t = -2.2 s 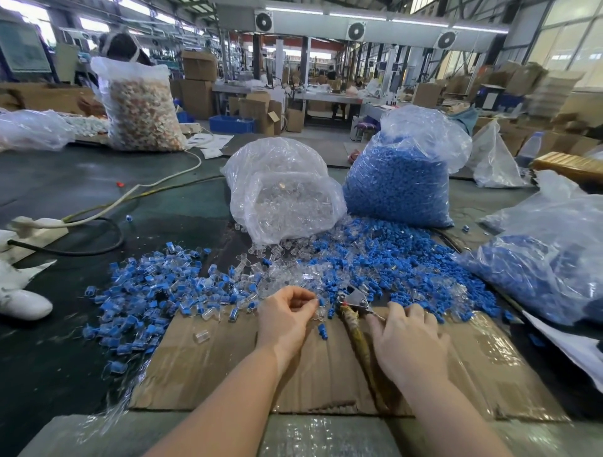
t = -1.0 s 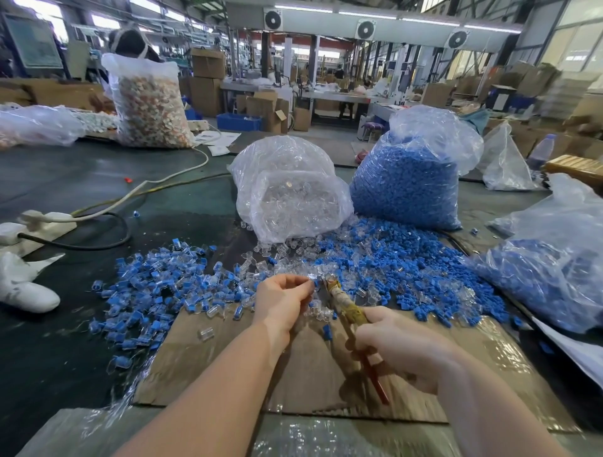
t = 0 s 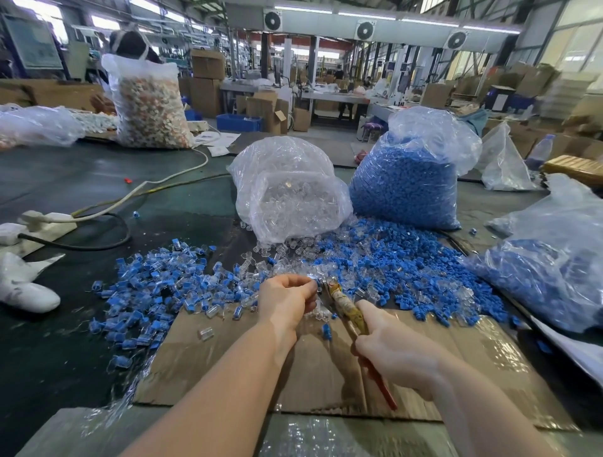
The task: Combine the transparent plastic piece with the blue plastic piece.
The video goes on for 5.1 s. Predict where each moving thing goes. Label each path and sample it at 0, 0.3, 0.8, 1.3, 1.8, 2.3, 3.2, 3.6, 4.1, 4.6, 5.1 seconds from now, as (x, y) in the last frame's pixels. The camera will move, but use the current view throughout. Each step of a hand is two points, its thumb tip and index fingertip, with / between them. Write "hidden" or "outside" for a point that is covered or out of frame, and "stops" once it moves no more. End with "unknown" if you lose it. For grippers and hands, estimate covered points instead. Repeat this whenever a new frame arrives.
pliers with red and yellow handles: (355, 324) (371, 320) (411, 329) (445, 338) (420, 334) stops
combined blue and clear plastic piece: (317, 284) (299, 279) hidden hidden hidden hidden hidden hidden hidden hidden hidden
left hand: (313, 286)/(312, 282) (296, 281)/(297, 277) (186, 273)/(192, 270) (281, 285)/(284, 278) (316, 302)/(319, 289) (318, 308)/(319, 299) (319, 305)/(321, 302) (320, 303)/(325, 296) (322, 303)/(326, 302) (322, 308)/(328, 306) (324, 310)/(329, 307)
right hand: (352, 331)/(346, 326) (365, 343)/(357, 331) (393, 326)/(420, 303) (380, 317)/(380, 293) (337, 299)/(333, 296) (341, 307)/(341, 310) (341, 309)/(337, 306) (337, 310)/(334, 306) (337, 309)/(336, 307) (334, 312)/(333, 312) (329, 311)/(332, 307)

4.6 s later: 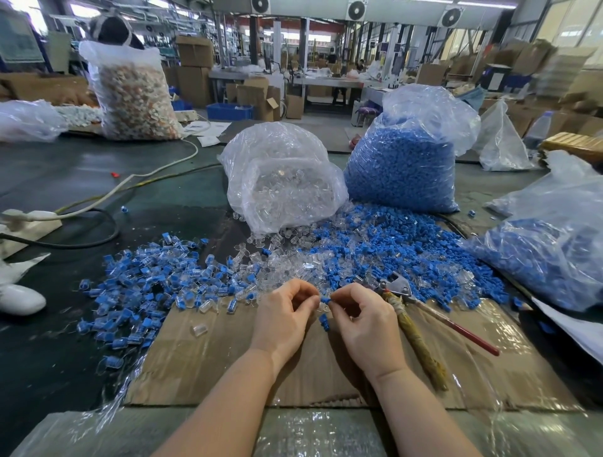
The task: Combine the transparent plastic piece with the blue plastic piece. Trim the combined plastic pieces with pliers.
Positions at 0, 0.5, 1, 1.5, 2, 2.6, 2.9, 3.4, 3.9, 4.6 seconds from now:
pliers with red and yellow handles: (420, 321) (420, 321) (420, 321) (400, 301) (403, 300) (357, 313) (355, 314) (357, 314) (356, 314) (398, 309)
transparent plastic piece: (318, 298) (320, 298) (319, 298) (314, 295) (308, 287) (311, 274) (312, 272) (312, 272) (311, 274) hidden
blue plastic piece: (325, 299) (326, 298) (325, 301) (319, 297) (311, 288) (316, 273) (316, 271) (317, 272) (315, 274) hidden
left hand: (318, 299)/(324, 296) (320, 300)/(325, 297) (319, 299)/(326, 294) (315, 296)/(318, 293) (310, 290)/(312, 284) (311, 278)/(313, 274) (312, 275)/(313, 272) (310, 275)/(312, 271) (308, 277)/(311, 273) (184, 268)/(198, 259)
right hand: (330, 302)/(329, 303) (325, 301)/(328, 297) (325, 308)/(320, 294) (378, 294)/(409, 278) (397, 299)/(415, 307) (342, 325)/(341, 322) (358, 338)/(345, 329) (353, 332)/(343, 330) (352, 332)/(335, 321) (379, 307)/(407, 284)

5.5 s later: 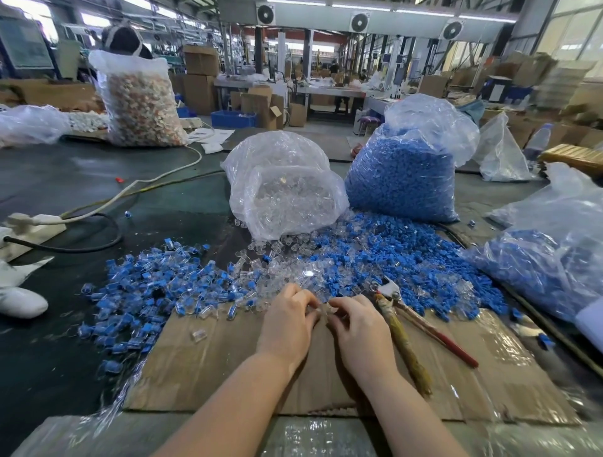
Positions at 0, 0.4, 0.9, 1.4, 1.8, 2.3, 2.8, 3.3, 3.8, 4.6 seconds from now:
left hand: (320, 303)/(320, 298) (319, 305)/(322, 291) (320, 310)/(321, 301) (314, 309)/(322, 301) (315, 308)/(323, 304) (319, 309)/(324, 307) (319, 310)/(324, 307) (322, 312)/(330, 310) (320, 309)/(328, 306) (314, 309)/(328, 305)
right hand: (329, 308)/(326, 298) (335, 312)/(331, 308) (328, 316)/(326, 307) (331, 320)/(329, 313) (328, 317)/(330, 313) (325, 313)/(332, 313) (329, 312)/(332, 316) (329, 312)/(333, 315) (327, 312)/(329, 312) (324, 313)/(321, 307)

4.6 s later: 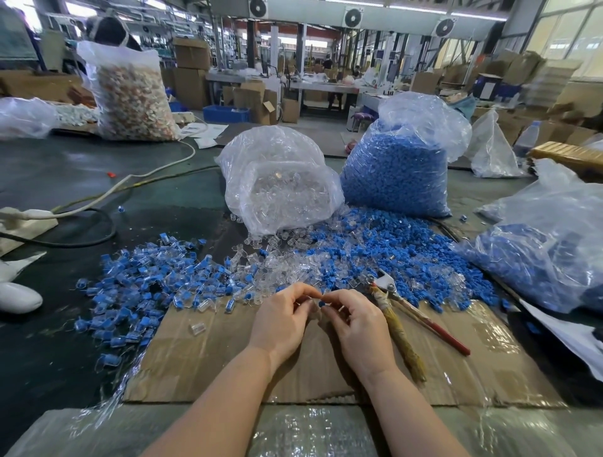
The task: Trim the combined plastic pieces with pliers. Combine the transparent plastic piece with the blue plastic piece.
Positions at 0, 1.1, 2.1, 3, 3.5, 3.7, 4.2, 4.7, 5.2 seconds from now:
pliers with red and yellow handles: (404, 318) (395, 307) (349, 312) (354, 315) (354, 312) (351, 310) (349, 311) (397, 309) (389, 300)
transparent plastic piece: (316, 301) (311, 288) (304, 272) (308, 279) (309, 276) (304, 270) (297, 274) hidden hidden
blue plastic piece: (321, 303) (315, 290) (309, 273) (312, 279) (313, 278) hidden hidden hidden hidden
left hand: (311, 301)/(325, 296) (311, 288)/(315, 285) (302, 275)/(303, 272) (305, 282)/(306, 279) (306, 279)/(307, 276) (301, 275)/(303, 271) (295, 278)/(296, 275) (220, 255)/(227, 250) (259, 266)/(261, 255)
right hand: (321, 305)/(318, 299) (387, 307)/(409, 304) (351, 339)/(339, 330) (358, 339)/(332, 326) (352, 334)/(337, 331) (340, 339)/(326, 314) (336, 332)/(324, 318) (382, 314)/(399, 285) (380, 308)/(389, 280)

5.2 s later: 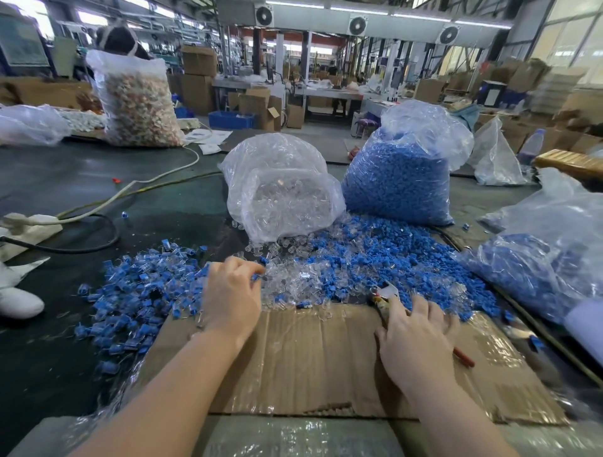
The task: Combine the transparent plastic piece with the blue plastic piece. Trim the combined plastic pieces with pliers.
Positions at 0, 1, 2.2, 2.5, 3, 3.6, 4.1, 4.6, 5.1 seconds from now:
pliers with red and yellow handles: (389, 311) (407, 328) stops
transparent plastic piece: hidden (316, 310) (305, 300) (305, 299) (309, 302) (311, 304) stops
left hand: (259, 274)/(261, 263) (324, 315)/(328, 299) (305, 299)/(311, 293) (306, 298)/(312, 296) (308, 300)/(313, 298) (311, 303)/(316, 302) stops
right hand: (380, 319)/(389, 290) (323, 306)/(321, 302) (322, 286)/(326, 288) (333, 288)/(330, 277) (340, 309)/(325, 290) (328, 310)/(325, 306) (322, 310)/(325, 315) (315, 311)/(322, 307) (319, 317)/(310, 299)

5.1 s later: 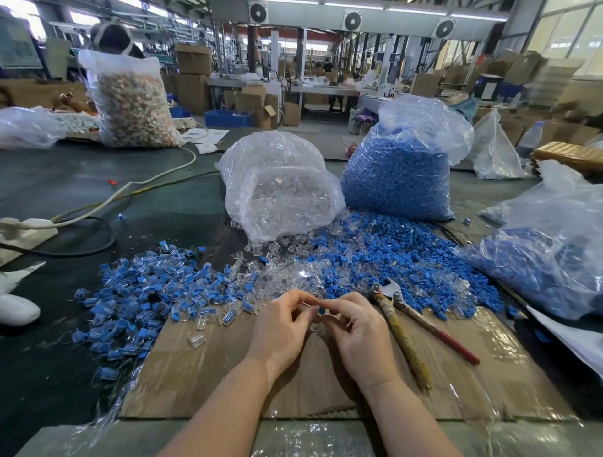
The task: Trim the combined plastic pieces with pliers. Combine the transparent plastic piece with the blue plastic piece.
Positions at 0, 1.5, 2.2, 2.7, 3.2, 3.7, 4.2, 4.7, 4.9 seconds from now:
pliers with red and yellow handles: (412, 327) (340, 316) (340, 315) (361, 303) (410, 321) (431, 323) (416, 325) stops
transparent plastic piece: (316, 307) (301, 278) (297, 278) hidden hidden hidden hidden hidden hidden
blue plastic piece: (321, 310) (305, 277) (302, 277) hidden hidden hidden hidden hidden hidden
left hand: (315, 306)/(322, 303) (299, 278)/(301, 279) (296, 276)/(299, 279) (271, 269)/(274, 269) (199, 272)/(205, 266) (307, 293)/(307, 287) (311, 301)/(311, 291) (306, 299)/(306, 283) (307, 298)/(305, 282)
right hand: (321, 317)/(311, 299) (328, 302)/(336, 322) (344, 333)/(337, 330) (349, 330)/(342, 308) (391, 322)/(421, 303) (370, 307)/(357, 288) (329, 289)/(324, 285) (331, 287)/(331, 288) (336, 295)/(331, 295)

